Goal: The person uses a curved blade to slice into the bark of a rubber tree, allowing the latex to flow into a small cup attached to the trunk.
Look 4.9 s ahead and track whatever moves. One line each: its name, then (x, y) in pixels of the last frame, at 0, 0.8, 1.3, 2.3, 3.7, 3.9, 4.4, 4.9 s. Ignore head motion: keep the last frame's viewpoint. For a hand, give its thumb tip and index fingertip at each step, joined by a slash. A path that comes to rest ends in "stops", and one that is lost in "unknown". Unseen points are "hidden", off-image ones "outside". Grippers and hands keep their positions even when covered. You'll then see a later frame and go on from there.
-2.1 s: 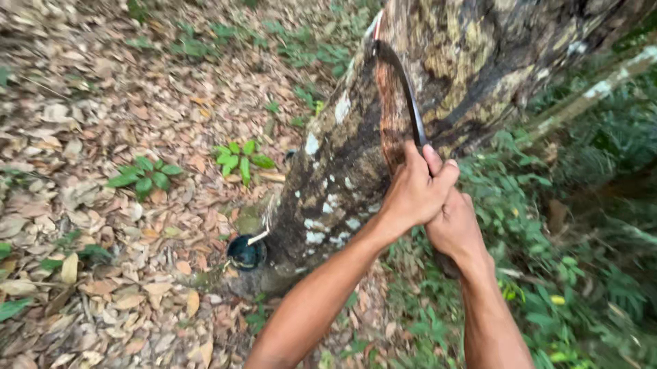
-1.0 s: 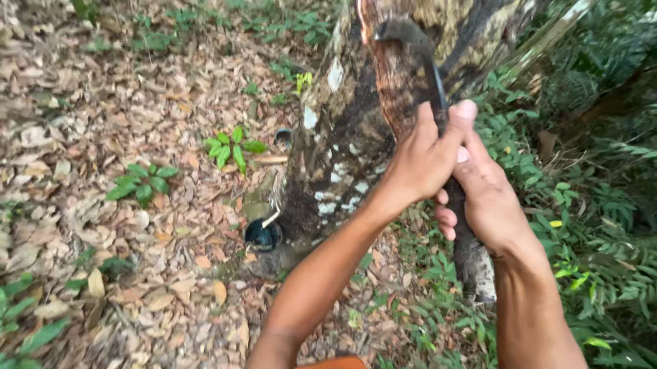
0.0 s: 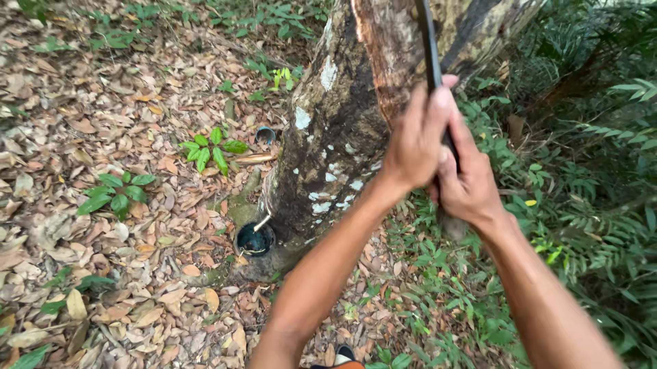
curved rubber tapping knife: (437, 92) (429, 119) (443, 139) (423, 122) (463, 167) (460, 161) (458, 149) (457, 150)
left hand: (438, 93)/(448, 88) (454, 119)/(425, 119) (505, 158)/(458, 145) (458, 135)/(426, 127) (492, 165)/(458, 161) (457, 137)/(455, 143) (443, 121)/(447, 130) (491, 152)/(453, 124)
right hand: (435, 143)/(440, 95) (448, 156)/(439, 118) (465, 160)/(450, 126) (439, 165)/(430, 151) (475, 201)/(469, 158) (475, 181)/(468, 140) (469, 166)/(454, 125) (460, 183)/(454, 148)

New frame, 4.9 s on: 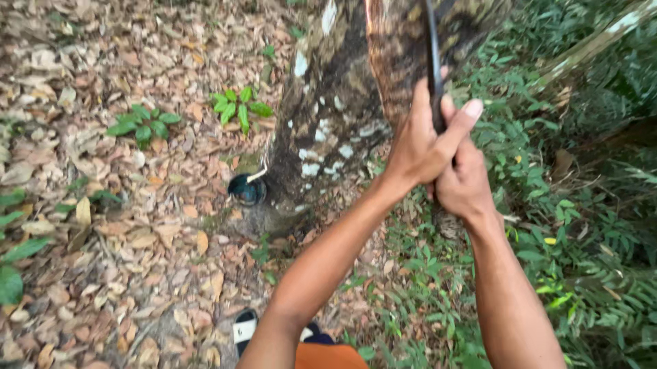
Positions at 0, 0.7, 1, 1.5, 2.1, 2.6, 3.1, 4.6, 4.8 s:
curved rubber tapping knife: (438, 108) (412, 118) (432, 142) (423, 130) (408, 127) (411, 121) (404, 117) (445, 178) (446, 152)
left hand: (468, 109)/(443, 81) (439, 123)/(404, 125) (454, 135)/(419, 109) (364, 72)/(363, 87) (452, 151)/(404, 127) (435, 139)/(412, 129) (428, 138)/(403, 126) (476, 185)/(425, 167) (481, 178)/(433, 142)
right hand: (435, 146)/(437, 107) (417, 156)/(415, 113) (426, 171)/(442, 129) (423, 156)/(441, 117) (403, 178)/(417, 131) (411, 168)/(415, 136) (406, 165)/(410, 129) (450, 216)/(451, 169) (438, 201)/(451, 157)

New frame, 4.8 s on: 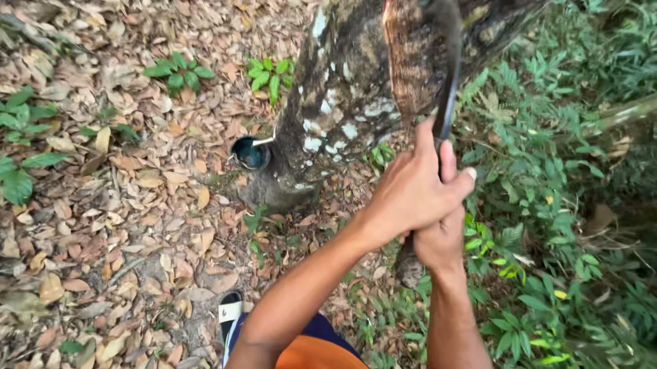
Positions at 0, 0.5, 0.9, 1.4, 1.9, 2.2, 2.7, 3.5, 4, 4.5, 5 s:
curved rubber tapping knife: (440, 133) (412, 115) (413, 113) (434, 114) (421, 117) (457, 150) (434, 115) (430, 117) (428, 120) (437, 147) (424, 136)
left hand: (471, 168)/(431, 120) (449, 138)/(409, 115) (437, 138)/(411, 125) (464, 146)/(432, 97) (446, 139)/(414, 106) (481, 157)/(455, 147) (466, 122)/(431, 111) (447, 129)/(424, 124) (450, 134)/(437, 130) (457, 161)/(436, 152) (445, 149)/(430, 142)
right hand: (418, 187)/(447, 141) (402, 162)/(423, 113) (401, 164)/(398, 150) (414, 166)/(438, 127) (413, 167)/(431, 123) (457, 190)/(452, 160) (426, 163)/(419, 138) (425, 165)/(414, 166) (427, 168)/(423, 157) (438, 188)/(430, 171) (429, 179)/(424, 162)

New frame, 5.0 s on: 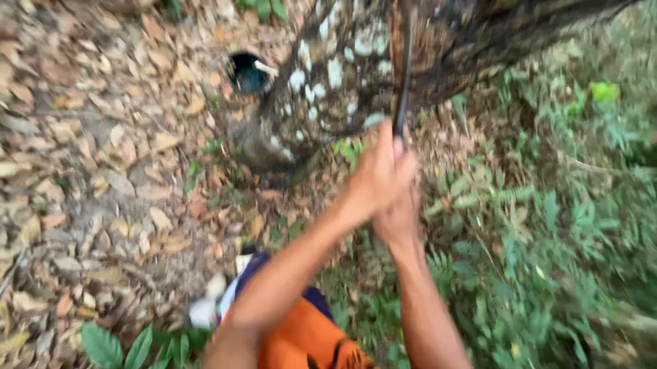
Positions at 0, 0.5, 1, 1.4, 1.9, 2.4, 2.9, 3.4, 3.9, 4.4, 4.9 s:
curved rubber tapping knife: (398, 125) (402, 117) (405, 131) (410, 145) (401, 129) (415, 138) (425, 141) (425, 140) (426, 138) (421, 130) (423, 139)
left hand: (409, 149)/(400, 135) (411, 143)/(404, 125) (415, 158)/(402, 145) (421, 170)/(400, 158) (408, 155)/(394, 143) (429, 163)/(421, 148) (448, 164)/(434, 150) (445, 162)/(436, 151) (450, 158)/(442, 152) (442, 150)/(424, 135) (440, 150)/(423, 142)
right hand: (375, 184)/(383, 164) (377, 172)/(382, 158) (374, 194)/(379, 178) (385, 202)/(393, 174) (371, 181)/(385, 154) (406, 186)/(406, 180) (424, 190)/(428, 162) (424, 187)/(422, 180) (429, 183)/(424, 176) (421, 177)/(417, 169) (424, 178)/(421, 159)

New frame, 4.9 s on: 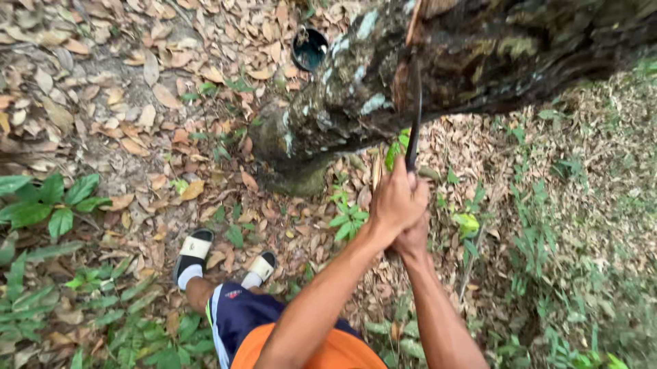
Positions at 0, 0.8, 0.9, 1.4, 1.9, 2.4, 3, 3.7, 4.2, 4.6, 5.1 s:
curved rubber tapping knife: (412, 156) (405, 153) (405, 165) (404, 161) (400, 186) (396, 164) (415, 171) (412, 160) (416, 161) (430, 175) (432, 178)
left hand: (420, 175)/(410, 159) (409, 175)/(406, 152) (411, 193)/(403, 176) (412, 189)/(402, 176) (409, 215)/(393, 204) (400, 192)/(390, 178) (429, 191)/(411, 180) (426, 183)/(416, 171) (428, 179)/(418, 169) (444, 187)/(429, 178) (446, 196)/(433, 190)
right hand: (385, 204)/(396, 182) (379, 192)/(391, 183) (375, 220)/(385, 203) (375, 220)/(383, 197) (374, 246)/(387, 218) (366, 222)/(382, 197) (402, 230)/(407, 209) (404, 206)/(401, 200) (404, 210)/(403, 201) (425, 220)/(421, 211) (426, 224)/(424, 207)

